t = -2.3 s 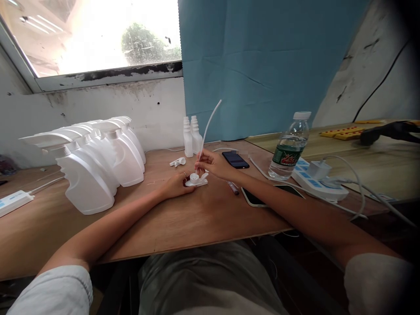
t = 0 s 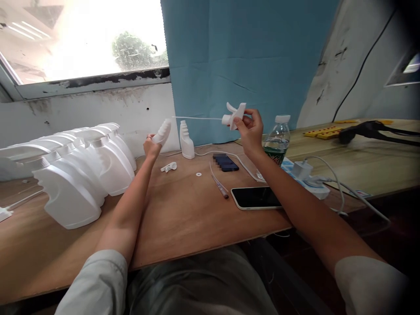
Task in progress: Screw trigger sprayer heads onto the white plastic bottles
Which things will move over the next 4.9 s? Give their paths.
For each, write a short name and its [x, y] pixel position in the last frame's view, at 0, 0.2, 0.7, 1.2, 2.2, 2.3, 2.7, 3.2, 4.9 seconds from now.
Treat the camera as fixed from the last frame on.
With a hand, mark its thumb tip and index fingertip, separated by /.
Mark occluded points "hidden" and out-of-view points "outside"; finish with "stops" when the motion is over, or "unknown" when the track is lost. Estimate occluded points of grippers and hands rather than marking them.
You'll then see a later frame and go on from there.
white trigger sprayer head: [236, 116] [231, 118] [222, 126] [190, 111] [174, 124] [174, 124] [174, 123] [173, 125] [151, 130]
white plastic bottle: [161, 136] [155, 137] [158, 142] [169, 151] [177, 168] [177, 168] [177, 168] [176, 168] [160, 176]
thin white dip tube: [198, 118] [193, 122] [194, 134] hidden hidden hidden hidden hidden hidden
left hand: [159, 145]/[156, 136] [148, 146]/[148, 136] [152, 149]/[154, 139] [164, 155]/[168, 145] [169, 117]/[172, 118] [168, 117]/[171, 119] stops
right hand: [235, 116]/[239, 113] [230, 120]/[235, 116] [222, 128]/[226, 123] [188, 115]/[190, 111] [175, 127]/[171, 133] [175, 130]/[171, 133] [168, 136]/[171, 133] [167, 134]/[172, 127] [142, 142]/[144, 145]

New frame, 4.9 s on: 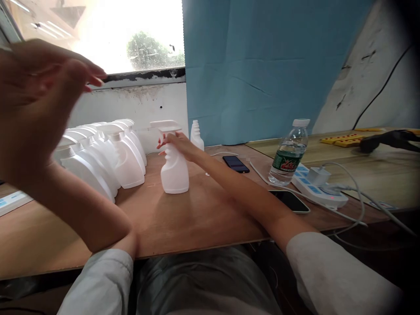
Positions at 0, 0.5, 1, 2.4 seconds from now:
white trigger sprayer head: [168, 127] [120, 133] [111, 137] [107, 133]
white plastic bottle: [175, 171] [136, 175] [124, 173] [124, 171]
white trigger sprayer head: [175, 166] [175, 166] [175, 166] [194, 178]
right hand: [160, 138]/[161, 141] [133, 190]/[138, 173] [128, 196]/[141, 185] [195, 171]/[192, 172]

